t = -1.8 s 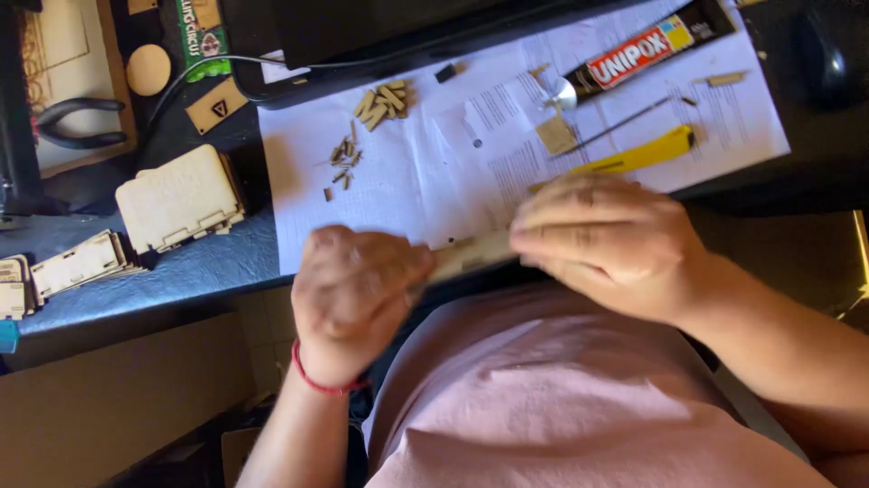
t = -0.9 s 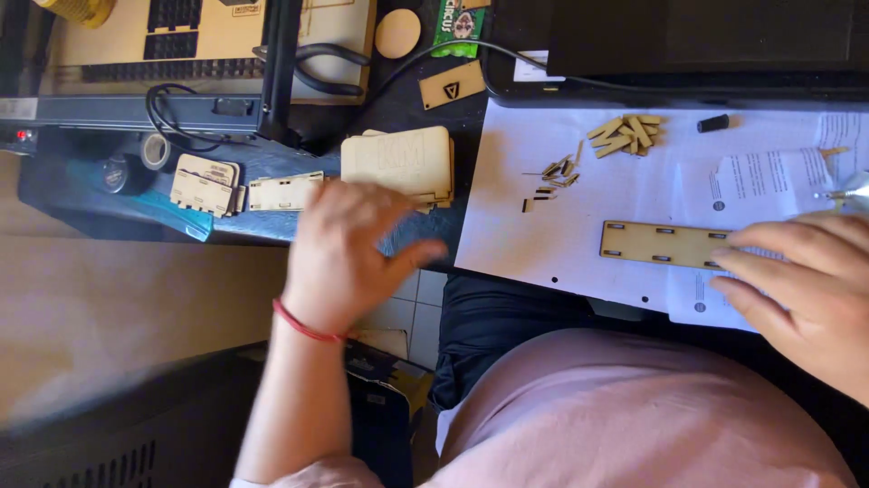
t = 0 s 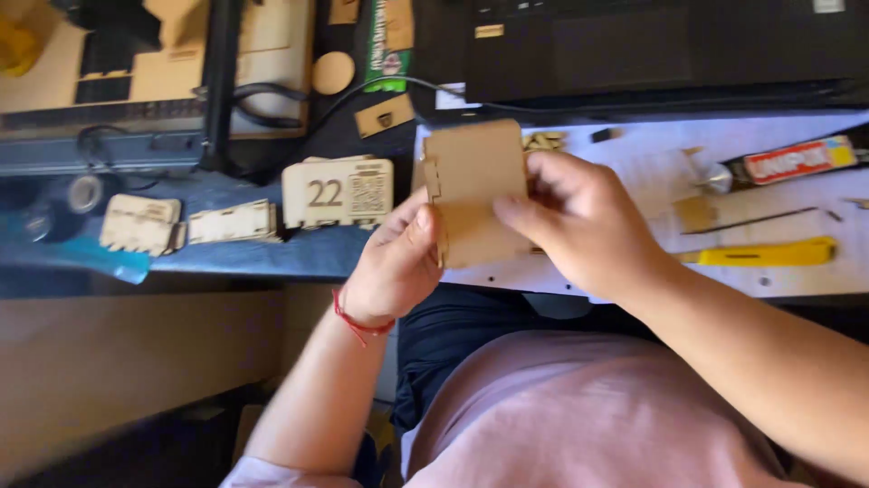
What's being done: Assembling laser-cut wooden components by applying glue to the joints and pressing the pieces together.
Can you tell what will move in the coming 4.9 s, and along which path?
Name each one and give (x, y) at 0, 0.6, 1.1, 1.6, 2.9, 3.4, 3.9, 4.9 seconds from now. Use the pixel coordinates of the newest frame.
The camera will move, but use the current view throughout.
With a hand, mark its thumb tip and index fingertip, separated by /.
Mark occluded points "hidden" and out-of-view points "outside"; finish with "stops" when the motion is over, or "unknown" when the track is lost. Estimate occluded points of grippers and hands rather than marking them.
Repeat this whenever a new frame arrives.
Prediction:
wooden panel with three tabs: (477, 192) (500, 182) (514, 177) (513, 193) (564, 355) (583, 409) (600, 432) (607, 426)
yellow utility knife: (758, 253) (758, 253) (758, 253) (758, 253) (725, 263) (760, 246) (671, 374) (685, 403)
left hand: (429, 215)/(470, 183) (471, 213)/(470, 222) (469, 201)/(478, 228) (471, 183)/(472, 203) (598, 436)/(549, 267) outside/(574, 320) outside/(598, 336) (642, 485)/(615, 343)
right hand: (497, 202)/(496, 195) (519, 186)/(507, 171) (530, 181)/(522, 174) (532, 199)/(522, 188) (736, 277)/(725, 252) (786, 249)/(774, 236) (669, 400)/(676, 346) (687, 421)/(694, 378)

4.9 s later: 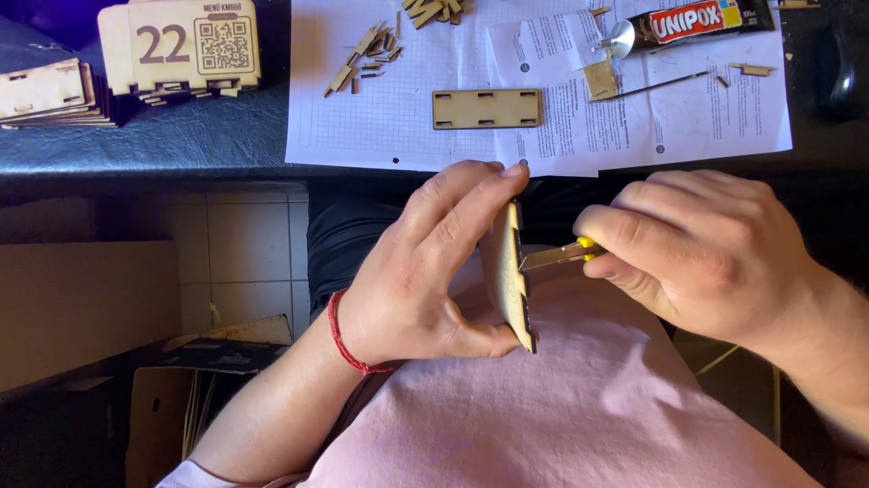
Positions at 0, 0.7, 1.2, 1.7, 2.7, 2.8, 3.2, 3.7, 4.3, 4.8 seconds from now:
wooden panel with three tabs: (508, 275) (513, 275) (502, 257) (501, 250) (505, 246) (505, 247) (505, 246) (502, 245) (505, 244) (509, 249)
yellow utility knife: (584, 248) (590, 245) (612, 267) (573, 251) (579, 246) (578, 248) (578, 249) (576, 271) (580, 267) (576, 277)
left hand: (542, 333)/(515, 179) (544, 325)/(526, 186) (526, 327)/(499, 158) (529, 325)/(495, 153) (536, 320)/(504, 148) (536, 319)/(504, 150) (537, 320)/(505, 149) (535, 297)/(508, 150) (536, 306)/(514, 151) (538, 305)/(522, 157)
right hand: (585, 264)/(593, 226) (586, 268)/(595, 220) (606, 267)/(598, 243) (574, 258)/(564, 235) (580, 251)/(575, 234) (581, 254)/(575, 237) (578, 253)/(578, 237) (578, 278)/(573, 263) stops

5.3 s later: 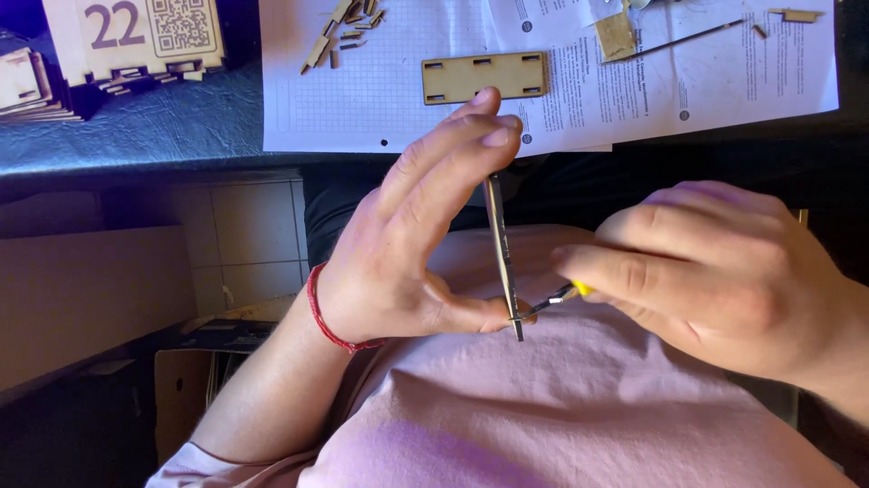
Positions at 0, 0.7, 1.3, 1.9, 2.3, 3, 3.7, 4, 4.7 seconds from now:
wooden panel with three tabs: (502, 253) (490, 217) (471, 211) (499, 233) (502, 233) (502, 231) (477, 225) (457, 177) (432, 62)
yellow utility knife: (580, 287) (593, 337) (590, 310) (626, 270) (616, 251) (606, 292) (672, 165) (714, 80) (731, 48)
left hand: (540, 308)/(504, 142) (507, 305)/(477, 138) (521, 303)/(404, 195) (524, 318)/(483, 122) (533, 321)/(492, 120) (513, 347)/(481, 117) (506, 328)/(437, 118) (487, 245)/(425, 80) (447, 143)/outside
right hand: (583, 268)/(564, 251) (590, 315)/(560, 301) (569, 293)/(558, 278) (603, 240)/(556, 230) (576, 239)/(558, 203) (581, 296)/(557, 262) (597, 203)/(617, 144) (669, 110)/(665, 69) outside

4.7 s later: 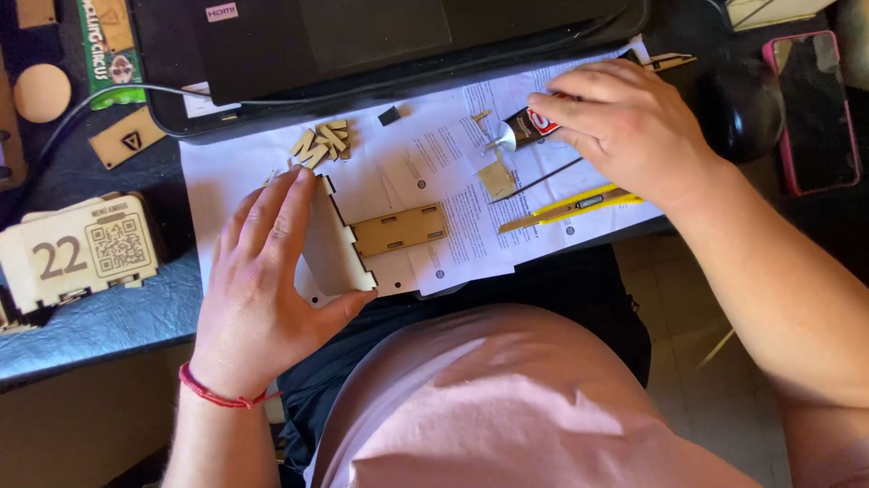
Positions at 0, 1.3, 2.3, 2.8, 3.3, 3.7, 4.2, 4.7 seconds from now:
wooden panel with three tabs: (335, 241) (322, 268) (281, 327) (284, 312) (309, 316) (317, 314) (326, 309) (330, 293)
thin wooden applicator stick: (540, 179) (536, 187) (512, 182) (511, 184) (514, 147) (527, 163) (531, 136) (543, 121)
left hand: (365, 296)/(307, 175) (352, 321)/(286, 206) (221, 376)/(238, 299) (284, 355)/(253, 301) (285, 335)/(269, 311) (287, 327)/(268, 302) (295, 315)/(265, 267) (315, 300)/(266, 231)
right hand: (551, 126)/(535, 104) (557, 179)/(557, 181) (537, 204)/(533, 208) (536, 206)/(531, 201) (544, 178)/(540, 168) (544, 194)/(549, 182) (559, 146)/(550, 174) (567, 138)/(538, 169)

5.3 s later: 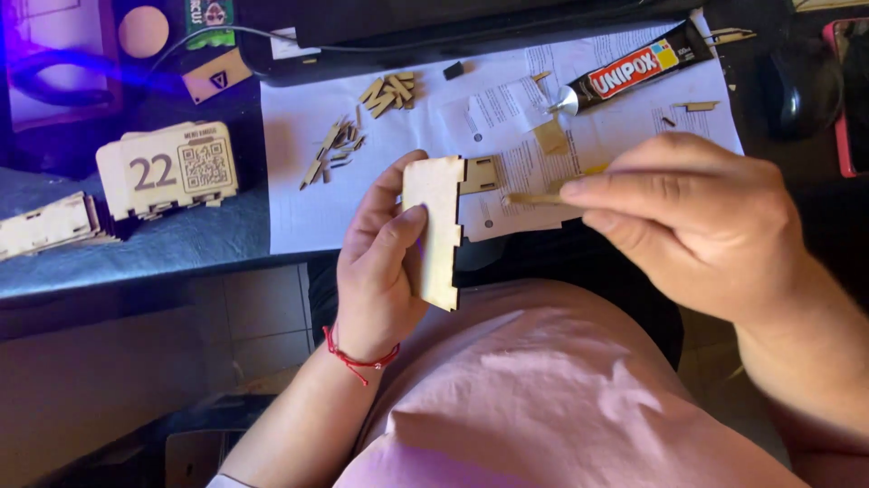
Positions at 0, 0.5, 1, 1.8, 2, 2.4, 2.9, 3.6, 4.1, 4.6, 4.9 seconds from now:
wooden panel with three tabs: (433, 230) (444, 252) (452, 255) (456, 255) (458, 254) (461, 254) (457, 249) (461, 236) stops
thin wooden applicator stick: (549, 199) (560, 209) (549, 207) (549, 223) (553, 206) (559, 211) (556, 261) (545, 238) (547, 241) (540, 250) (545, 238)
left hand: (418, 213)/(419, 160) (430, 243)/(400, 175) (438, 252)/(403, 181) (445, 254)/(410, 185) (445, 253)/(413, 184) (448, 254)/(420, 183) (445, 248)/(417, 177) (453, 232)/(426, 168) stops
right hand: (583, 201)/(571, 189) (599, 209)/(589, 204) (608, 192)/(578, 205) (602, 214)/(573, 213) (611, 193)/(582, 199) (612, 205)/(589, 196) (606, 258)/(581, 239) (606, 228)/(575, 244) (598, 223)/(572, 238) (583, 240)/(568, 246) (588, 225)/(575, 234)

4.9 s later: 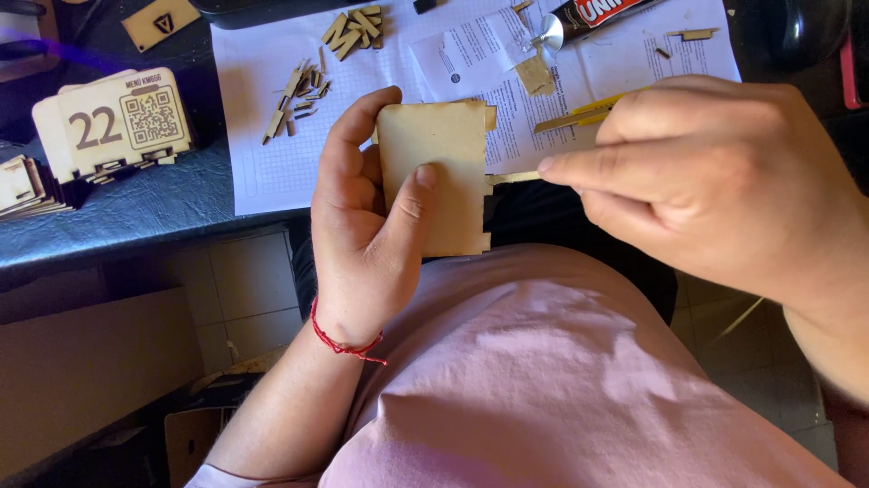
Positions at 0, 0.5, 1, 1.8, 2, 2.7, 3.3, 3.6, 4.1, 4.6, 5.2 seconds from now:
wooden panel with three tabs: (434, 178) (433, 180) (430, 171) (434, 166) (431, 166) (431, 166) (334, 218) (330, 211) (329, 215) (329, 192) (392, 164)
thin wooden applicator stick: (521, 176) (520, 175) (518, 220) (511, 228) (517, 222) (607, 117) (564, 66) (551, 57) (570, 11) (567, 24) (567, 113)
left hand: (422, 171)/(389, 100) (423, 173)/(390, 101) (419, 160)/(388, 94) (421, 156)/(387, 91) (417, 154)/(387, 90) (414, 160)/(389, 116) (292, 281)/(295, 175) (286, 274)/(292, 173) (315, 231)/(329, 200) (313, 219)/(297, 278) (363, 179)/(372, 174)
right hand: (568, 159)/(553, 169) (575, 152)/(546, 169) (562, 204)/(544, 212) (556, 215)/(554, 235) (557, 208)/(560, 221) (669, 118)/(642, 110) (598, 83)/(569, 66) (586, 69)/(556, 58) (607, 26)/(584, 17) (578, 53)/(580, 53) (597, 128)/(590, 107)

